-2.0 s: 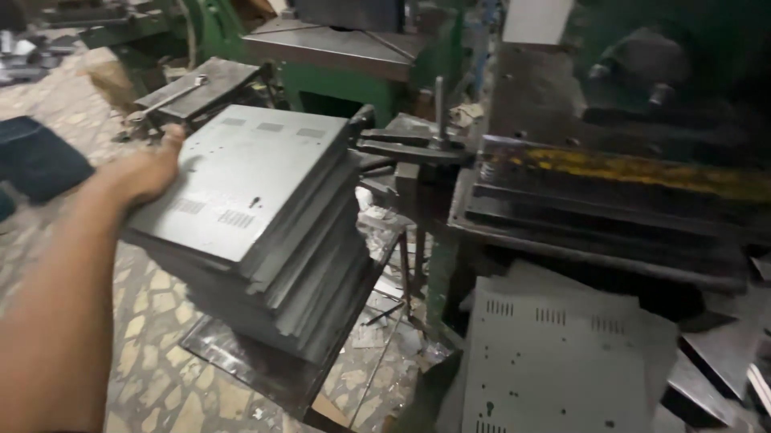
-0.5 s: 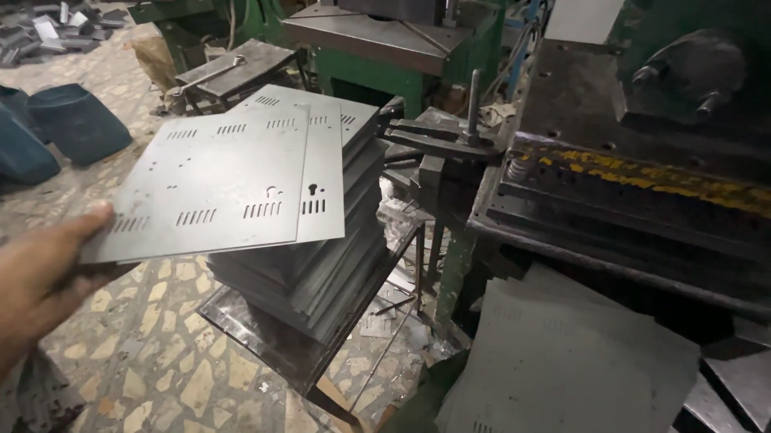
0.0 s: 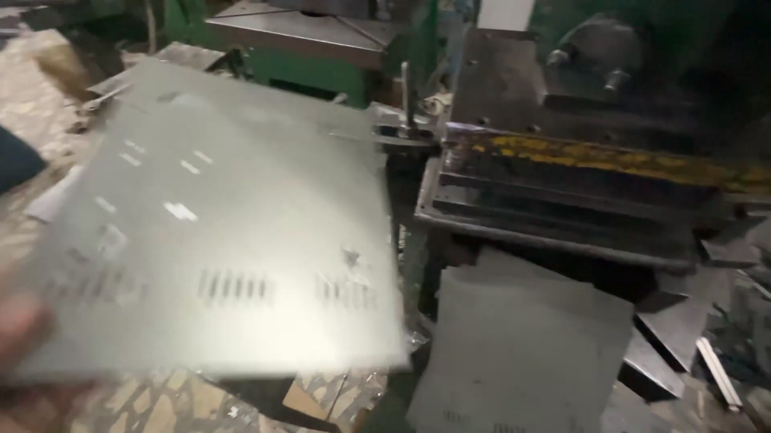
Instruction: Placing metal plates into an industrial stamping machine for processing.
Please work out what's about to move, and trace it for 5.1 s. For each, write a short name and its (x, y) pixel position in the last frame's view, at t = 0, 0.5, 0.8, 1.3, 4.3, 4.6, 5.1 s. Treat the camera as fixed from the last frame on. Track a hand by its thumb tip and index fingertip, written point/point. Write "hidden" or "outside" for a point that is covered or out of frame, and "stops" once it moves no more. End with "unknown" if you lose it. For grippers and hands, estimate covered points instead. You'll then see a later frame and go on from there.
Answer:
slotted gray metal plate: (344, 260) (548, 313) (563, 213) (563, 214) hidden hidden hidden
slotted gray metal plate: (224, 189) (224, 189) (224, 189) (224, 189) (559, 320) (591, 242) (596, 216)

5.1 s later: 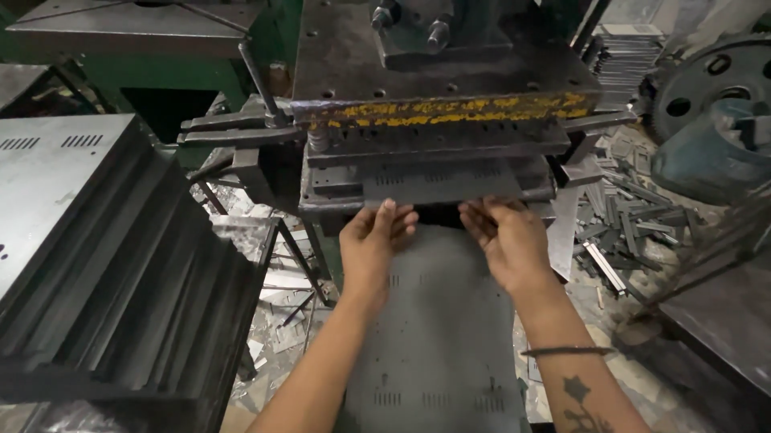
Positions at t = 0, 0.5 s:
slotted gray metal plate: (438, 174) (411, 180)
left hand: (386, 201)/(400, 211) (355, 206)/(366, 215)
right hand: (489, 198)/(492, 202) (461, 200)/(459, 207)

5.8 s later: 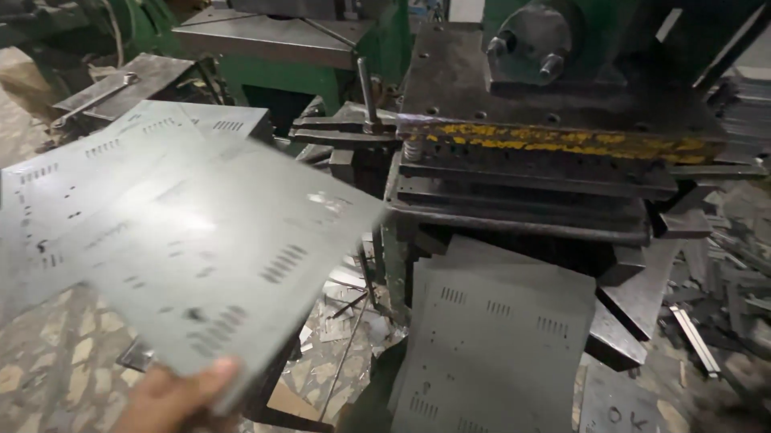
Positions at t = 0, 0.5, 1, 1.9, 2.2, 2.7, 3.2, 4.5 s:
slotted gray metal plate: (223, 247) (339, 245) (438, 240) (541, 207) (547, 209) (502, 203) (512, 208) (515, 395)
small stack of slotted metal plates: (496, 349) (496, 349) (496, 349) (496, 349) (496, 349) (496, 349) (496, 349) (516, 380)
left hand: (224, 368)/(229, 342) (388, 367)/(372, 340) (431, 325)/(441, 296) (476, 227)/(466, 229) (478, 227)/(466, 229) (431, 222)/(427, 224) (442, 234)/(441, 238) (478, 299)/(465, 289)

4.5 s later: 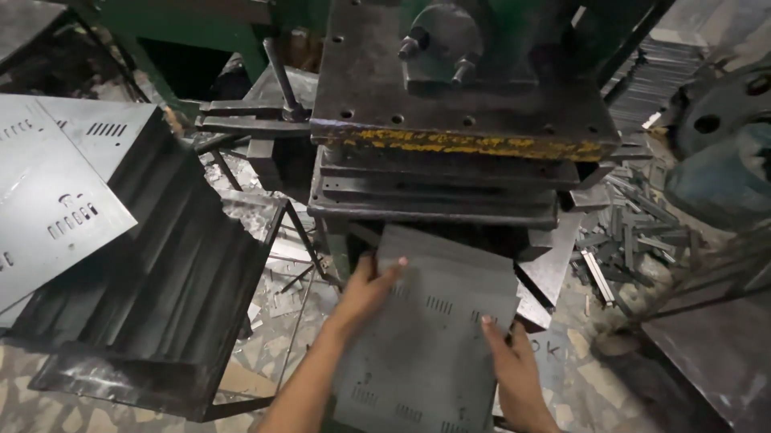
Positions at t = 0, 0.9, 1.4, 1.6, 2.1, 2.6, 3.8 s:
slotted gray metal plate: (428, 355) (422, 342) (417, 344) (408, 337) stops
slotted gray metal plate: (30, 198) (30, 198) (30, 198) (30, 198) outside (202, 265) (434, 182)
small stack of slotted metal plates: (431, 339) (423, 335) (419, 336) (407, 335) stops
left hand: (398, 267)/(388, 257) (375, 302)/(373, 319) (329, 323)/(333, 309) (142, 370)/(192, 354) outside (179, 349)/(201, 329) (370, 203)/(381, 206)
right hand: (489, 323)/(486, 318) (463, 330)/(464, 332) (481, 346)/(490, 344) (532, 353)/(513, 353) (462, 319)/(447, 316) (387, 350)/(364, 332) (462, 200)/(463, 200)

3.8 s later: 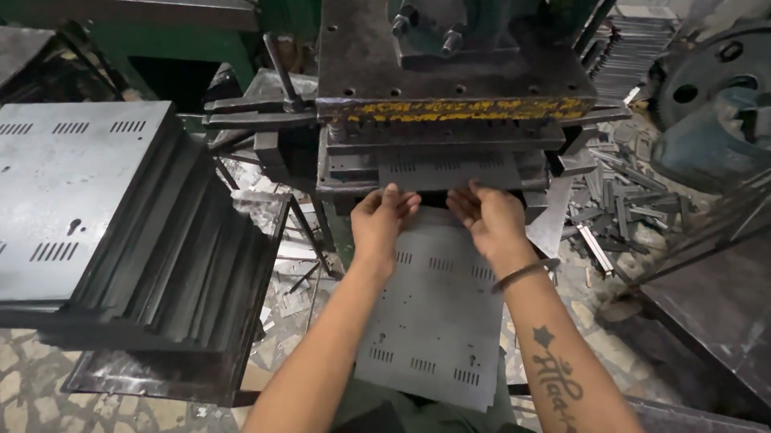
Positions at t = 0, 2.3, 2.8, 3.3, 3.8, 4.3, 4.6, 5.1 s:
slotted gray metal plate: (448, 166) (426, 326) stops
slotted gray metal plate: (60, 190) (60, 190) (68, 207) (27, 258) (284, 204) (349, 228) (438, 238) (466, 174)
left hand: (390, 187)/(399, 190) (31, 127)/(23, 144) outside outside (246, 269)/(257, 253) (331, 288)/(328, 275) (389, 282)/(387, 265) (407, 197)/(418, 203)
right hand: (475, 182)/(475, 183) (447, 379)/(430, 389) unknown

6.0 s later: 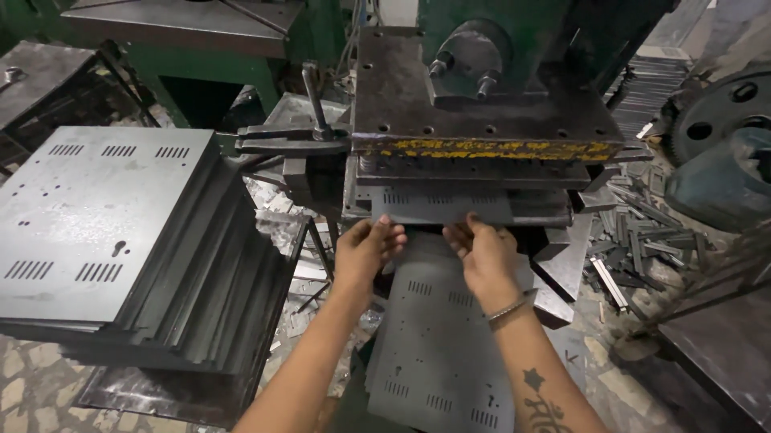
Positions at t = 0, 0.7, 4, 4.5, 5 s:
slotted gray metal plate: (440, 198) (439, 196) (417, 333) stops
slotted gray metal plate: (78, 214) (78, 214) (7, 261) outside (276, 253)
left hand: (382, 216)/(390, 224) (383, 214)/(388, 225) outside outside (233, 322)/(250, 313)

